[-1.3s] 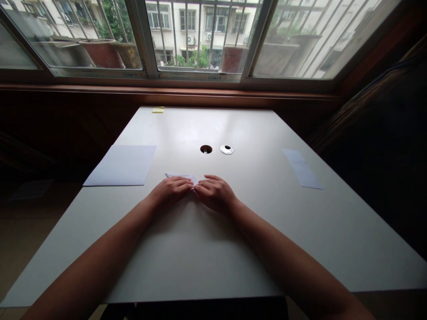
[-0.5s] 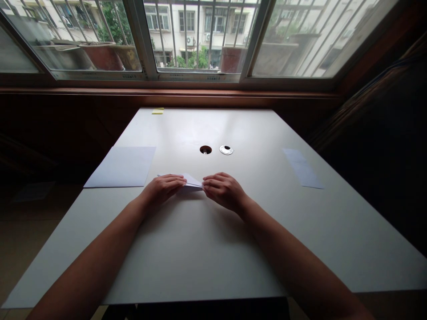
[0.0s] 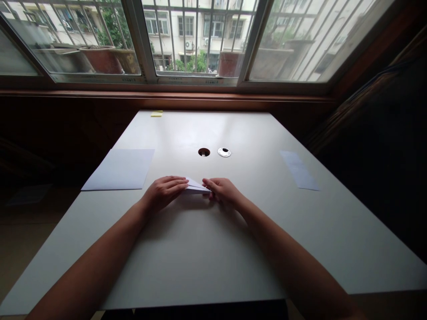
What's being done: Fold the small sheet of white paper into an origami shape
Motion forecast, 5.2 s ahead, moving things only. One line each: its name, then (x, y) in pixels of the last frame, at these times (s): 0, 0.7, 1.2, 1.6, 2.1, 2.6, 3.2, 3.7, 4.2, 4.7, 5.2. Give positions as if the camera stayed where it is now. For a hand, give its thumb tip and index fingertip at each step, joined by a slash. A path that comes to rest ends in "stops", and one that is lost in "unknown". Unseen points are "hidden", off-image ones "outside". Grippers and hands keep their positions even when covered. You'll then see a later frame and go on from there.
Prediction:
folded white origami paper: (190, 186) (196, 173) (195, 168) (198, 171) (204, 176) (206, 173) (206, 179) (208, 175) (209, 175) (206, 179) (205, 180)
left hand: (182, 192)/(190, 187) (181, 181)/(183, 168) (194, 181)/(195, 181) (196, 170)/(203, 177) (199, 180)/(198, 176) (199, 179)/(197, 173) (198, 180)/(192, 181) (207, 190)/(198, 170) (203, 184)/(203, 180) (202, 181)/(199, 187) (195, 177)/(195, 189)
right hand: (205, 180)/(203, 191) (202, 193)/(203, 195) (197, 192)/(196, 191) (198, 191)/(199, 194) (208, 185)/(208, 192) (208, 184)/(206, 188) (210, 189)/(208, 192) (211, 185)/(212, 191) (211, 186)/(212, 192) (208, 190)/(209, 195) (208, 192)/(208, 197)

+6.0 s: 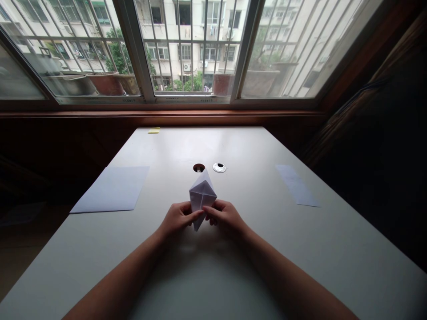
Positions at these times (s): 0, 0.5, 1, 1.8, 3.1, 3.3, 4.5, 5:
folded white origami paper: (203, 196) (203, 197) (210, 192) (215, 204) (219, 211) (219, 211) (218, 213) (218, 215)
left hand: (202, 212)/(200, 215) (197, 206)/(199, 218) (202, 210)/(199, 218) (196, 204)/(198, 201) (199, 206)/(197, 203) (199, 207)/(197, 202) (200, 213)/(202, 207) (198, 208)/(197, 204)
right hand: (205, 208)/(206, 213) (205, 208)/(207, 213) (211, 201)/(212, 209) (208, 209)/(208, 197) (206, 213)/(203, 201) (207, 211)/(204, 202) (205, 211)/(208, 209) (210, 205)/(210, 204)

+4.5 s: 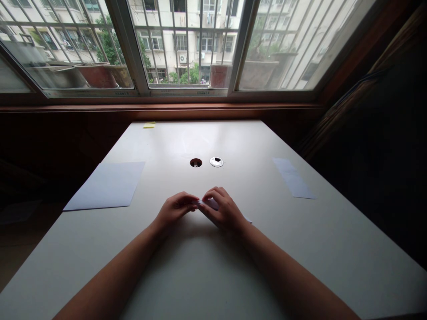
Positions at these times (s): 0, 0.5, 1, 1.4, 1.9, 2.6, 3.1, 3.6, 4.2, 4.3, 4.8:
folded white origami paper: (215, 207) (214, 209) (213, 210) (214, 212) (214, 213) (200, 179) (206, 180) (202, 188) stops
left hand: (196, 207)/(198, 201) (195, 203)/(194, 198) (194, 202)/(194, 198) (195, 204)/(195, 201) (195, 202)/(197, 205) (180, 187)/(178, 189) (196, 203)/(194, 205) (199, 207)/(197, 213) stops
right hand: (202, 205)/(204, 203) (207, 199)/(206, 198) (206, 200)/(203, 199) (204, 202)/(203, 202) (204, 202)/(204, 203) (209, 194)/(208, 204) (210, 193)/(208, 201) (208, 196)/(210, 203) (204, 201)/(208, 206) stops

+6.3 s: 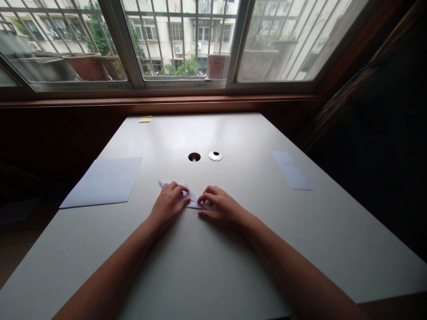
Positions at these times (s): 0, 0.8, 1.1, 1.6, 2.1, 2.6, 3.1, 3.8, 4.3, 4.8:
left hand: (188, 198)/(189, 194) (182, 195)/(183, 193) (181, 194)/(182, 195) (193, 208)/(190, 204) (192, 206)/(191, 207) (192, 205)/(190, 206) (192, 205)/(190, 206) (192, 204)/(191, 203) (183, 197)/(187, 190) (177, 192)/(185, 185)
right hand: (201, 214)/(200, 205) (202, 212)/(197, 203) (201, 206)/(195, 204) (201, 210)/(197, 205) (201, 209)/(198, 207) (199, 209)/(198, 207) (196, 212)/(198, 207) (197, 212)/(198, 207) (197, 213)/(198, 207) (197, 212)/(188, 203)

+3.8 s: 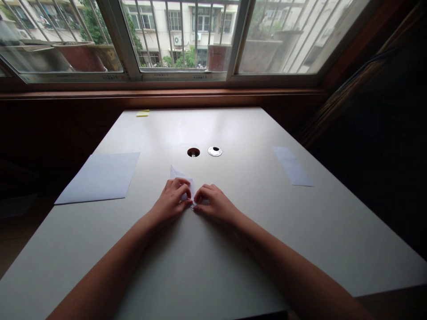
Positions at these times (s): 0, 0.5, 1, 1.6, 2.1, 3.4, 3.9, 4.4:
folded white origami paper: (183, 186) (184, 187) (184, 187) (184, 185) (180, 186) (180, 188) (189, 178) (188, 177)
left hand: (191, 200)/(190, 199) (181, 193)/(186, 186) (176, 188)/(183, 181) (181, 188)/(175, 191) (176, 186)/(173, 190) (173, 182)/(174, 178) (189, 196)/(195, 185) (182, 191)/(184, 180)
right hand: (196, 208)/(197, 203) (196, 209)/(197, 204) (196, 208)/(187, 199) (194, 209)/(186, 205) (193, 212)/(189, 211) (193, 211)/(188, 210) (196, 203)/(192, 201) (196, 204)/(191, 199)

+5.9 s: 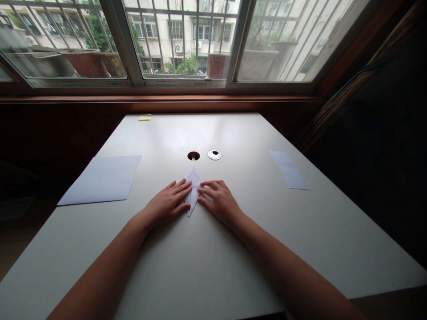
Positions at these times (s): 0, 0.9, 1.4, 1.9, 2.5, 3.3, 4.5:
folded white origami paper: (193, 189) (196, 186) (203, 190) (207, 194) (212, 189) stops
left hand: (189, 206)/(195, 187) (191, 208)/(195, 187) (193, 208)/(195, 195) (192, 205)/(194, 199) (191, 210)/(198, 207) (192, 210)/(200, 207) (192, 209)/(201, 205)
right hand: (199, 199)/(197, 190) (200, 198)/(200, 190) (204, 192)/(205, 185) (207, 192)/(204, 182) (216, 187)/(213, 177) (217, 187)/(214, 177) (217, 186)/(215, 180)

